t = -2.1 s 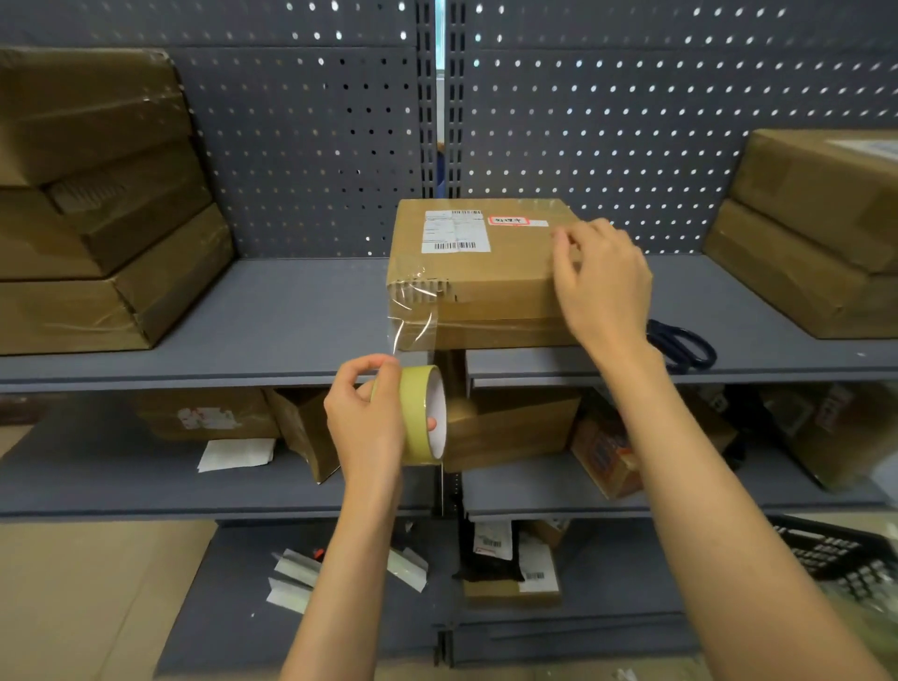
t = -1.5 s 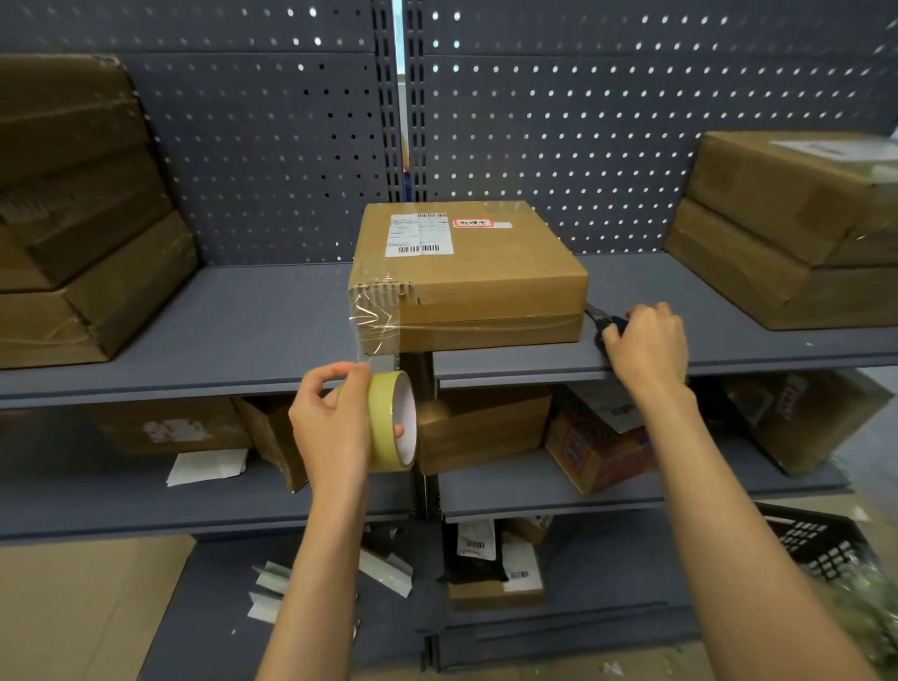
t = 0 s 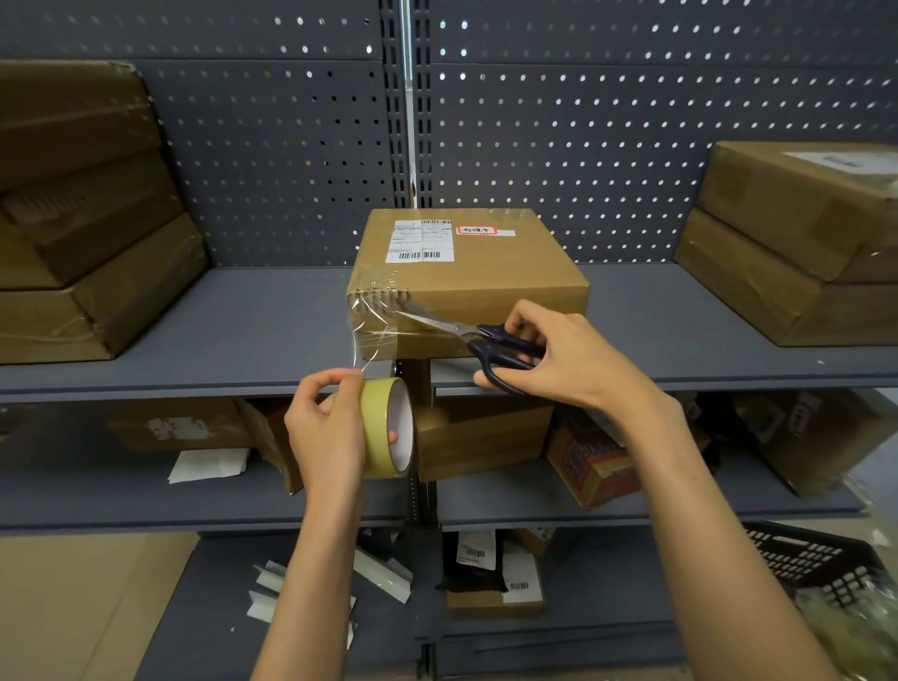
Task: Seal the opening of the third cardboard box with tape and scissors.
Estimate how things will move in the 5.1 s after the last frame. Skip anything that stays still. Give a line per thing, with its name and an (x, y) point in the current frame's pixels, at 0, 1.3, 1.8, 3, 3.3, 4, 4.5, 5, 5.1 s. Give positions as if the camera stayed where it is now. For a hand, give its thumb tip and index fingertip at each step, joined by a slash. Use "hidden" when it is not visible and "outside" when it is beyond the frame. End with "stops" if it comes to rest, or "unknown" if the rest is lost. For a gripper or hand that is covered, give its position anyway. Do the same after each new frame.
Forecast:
yellowish roll of packing tape: (382, 427) (376, 426) (377, 424) (452, 422) (455, 427) (451, 448) (430, 443) (426, 408) (418, 417)
dark blue scissors: (484, 340) (444, 363) (445, 364) (620, 317) (605, 345) (616, 352) stops
left hand: (356, 371)/(358, 368) (354, 363)/(358, 363) (349, 367)/(354, 367) (424, 357)/(434, 360) (429, 363)/(438, 365) (429, 381)/(436, 385) (409, 375)/(410, 373) (429, 387)/(451, 387) (421, 381)/(445, 391)
right hand: (471, 376)/(504, 341) (432, 389)/(463, 371) (432, 390)/(459, 375) (629, 328)/(641, 329) (616, 348)/(628, 348) (439, 355)/(422, 340) (415, 356)/(407, 363) (428, 324)/(424, 341) (417, 313)/(415, 332)

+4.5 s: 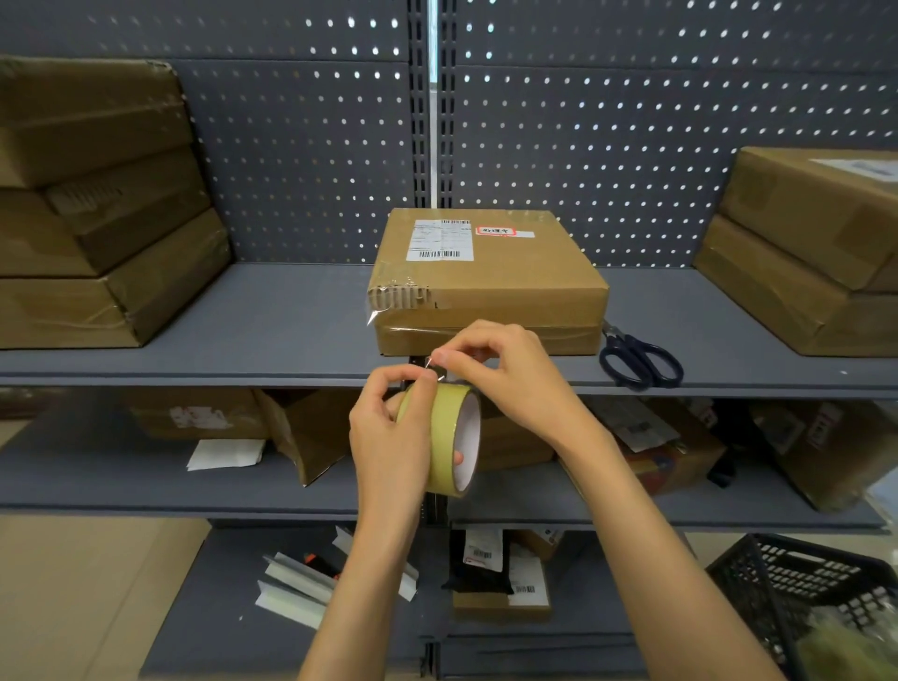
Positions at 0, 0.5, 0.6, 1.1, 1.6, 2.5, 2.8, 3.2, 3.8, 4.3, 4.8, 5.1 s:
yellowish roll of packing tape: (448, 438) (444, 403) (436, 412) (443, 410) (431, 413) (414, 370) (413, 374) (414, 378) (414, 427) stops
left hand: (428, 370)/(429, 368) (448, 382)/(469, 383) (440, 376)/(463, 387) (448, 380)/(467, 382) (429, 353)/(451, 380) (418, 318)/(434, 327) (416, 325)/(434, 335) (415, 331)/(430, 336) (410, 373)/(419, 401) (411, 379)/(389, 365) (401, 370)/(399, 370) (393, 367)/(399, 372)
right hand: (435, 352)/(426, 359) (449, 321)/(443, 337) (438, 309)/(435, 328) (457, 275)/(451, 293) (422, 219)/(419, 237) (403, 244)/(403, 253) (422, 238)/(420, 228) (388, 276)/(387, 276) (388, 277)/(385, 251) stops

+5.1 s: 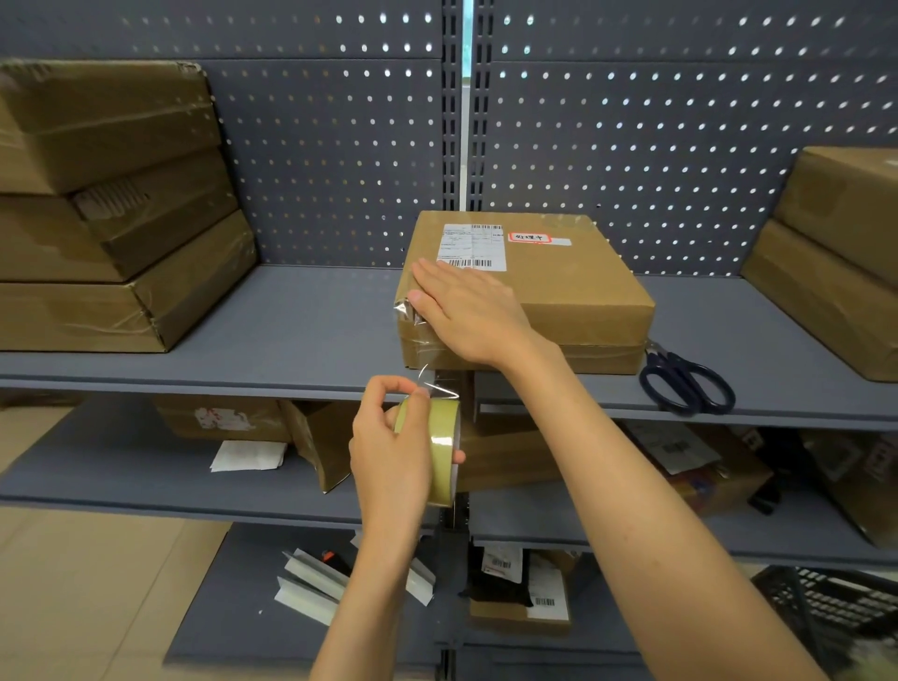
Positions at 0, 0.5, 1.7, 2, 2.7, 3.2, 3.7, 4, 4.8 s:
dark blue scissors: (678, 376) (678, 376) (663, 368) (669, 366) (560, 353) (540, 410) (521, 407) (520, 404) (510, 372)
right hand: (415, 289)/(412, 256) (416, 288)/(414, 254) (663, 368)/(698, 364) (678, 365)/(709, 363) (525, 391)/(572, 355) (519, 441)/(551, 406) (509, 430)/(541, 417) (508, 426)/(538, 415) (494, 401)/(522, 390)

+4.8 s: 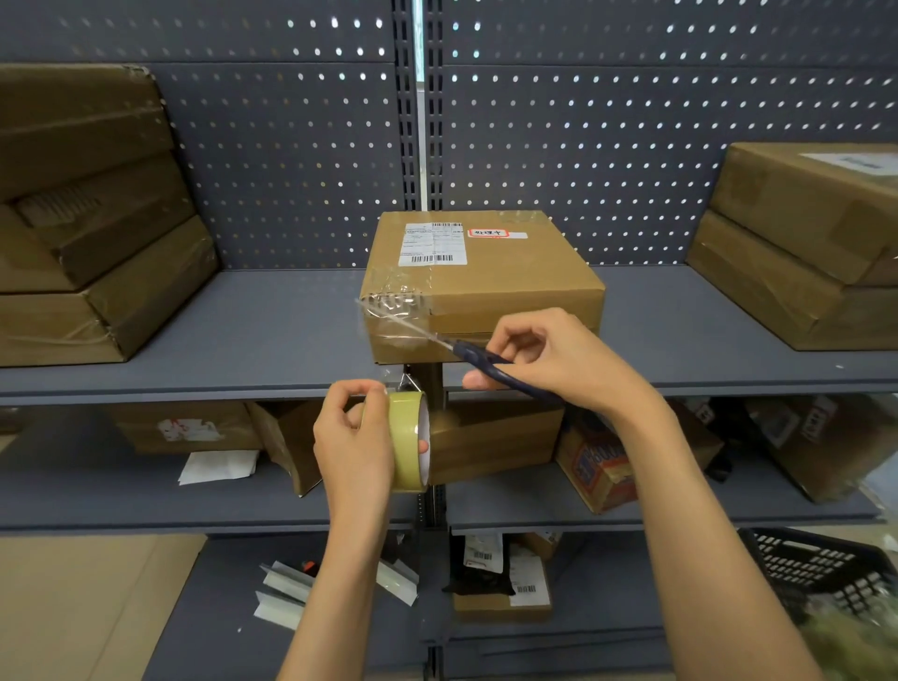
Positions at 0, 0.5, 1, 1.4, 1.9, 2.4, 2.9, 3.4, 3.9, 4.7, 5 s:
yellowish roll of packing tape: (403, 441) (428, 438) (464, 436) (493, 417) (421, 350) (284, 329) (291, 324) (275, 322) stops
dark blue scissors: (470, 354) (620, 272) (632, 334) (626, 342) stops
left hand: (376, 385)/(386, 385) (413, 386)/(417, 378) (455, 375)/(451, 373) (504, 368)/(486, 356) (445, 332)/(440, 290) (303, 327)/(300, 295) (315, 324)/(309, 299) (386, 299)/(393, 262) (400, 297)/(401, 265) (403, 331)/(399, 280) (400, 335)/(389, 279)
right hand: (458, 384)/(484, 373) (613, 286)/(623, 286) (639, 347)/(657, 347) (627, 342)/(645, 346) (606, 284)/(605, 276) (448, 271)/(448, 269) (441, 263)/(443, 273) (402, 286)/(401, 265) (399, 290)/(413, 268) (409, 328)/(421, 276) (424, 349)/(421, 275)

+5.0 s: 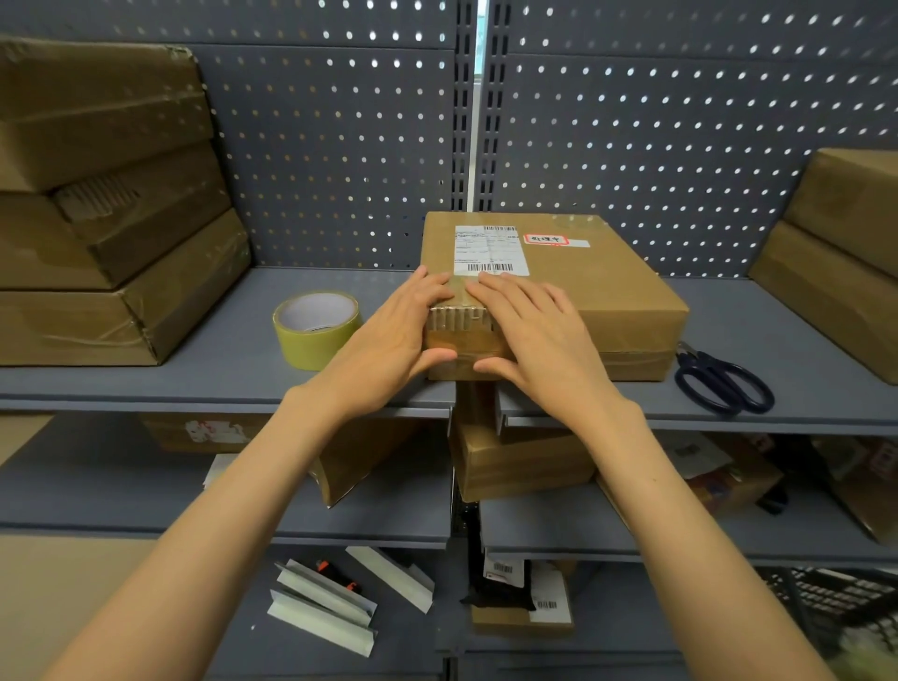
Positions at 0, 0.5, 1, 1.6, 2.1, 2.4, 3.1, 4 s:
labeled cardboard box with torn corner: (551, 296) (551, 296) (551, 296) (540, 296) (545, 295) (573, 261) (690, 101) outside
left hand: (456, 352)/(443, 288) (455, 335)/(453, 275) (466, 325)/(436, 267) (439, 271)/(410, 274) (454, 283)/(442, 278) (469, 253)/(454, 253) (567, 67)/(542, 85) outside
right hand: (478, 366)/(479, 286) (449, 318)/(459, 276) (481, 306)/(488, 263) (625, 282)/(664, 257) (643, 292)/(654, 295) (689, 254)/(696, 258) (859, 76)/(819, 110) outside

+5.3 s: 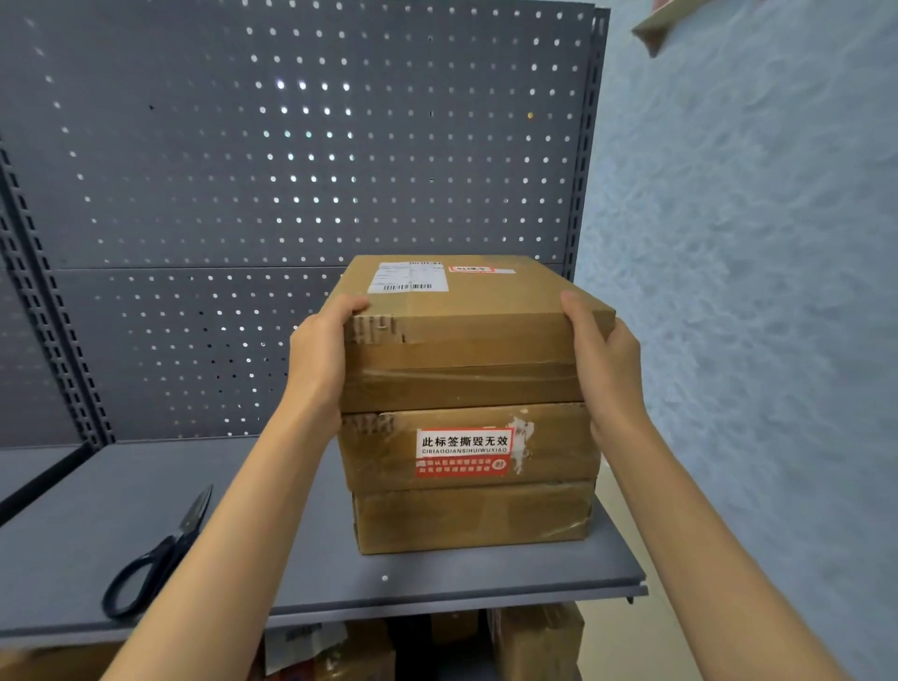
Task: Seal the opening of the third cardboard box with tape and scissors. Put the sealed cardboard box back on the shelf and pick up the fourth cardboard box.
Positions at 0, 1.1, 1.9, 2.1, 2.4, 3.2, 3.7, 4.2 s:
left hand: (373, 293)/(383, 314) (240, 277)/(222, 268) outside outside outside outside outside outside
right hand: (570, 289)/(576, 302) (424, 270)/(436, 248) outside outside outside outside outside outside

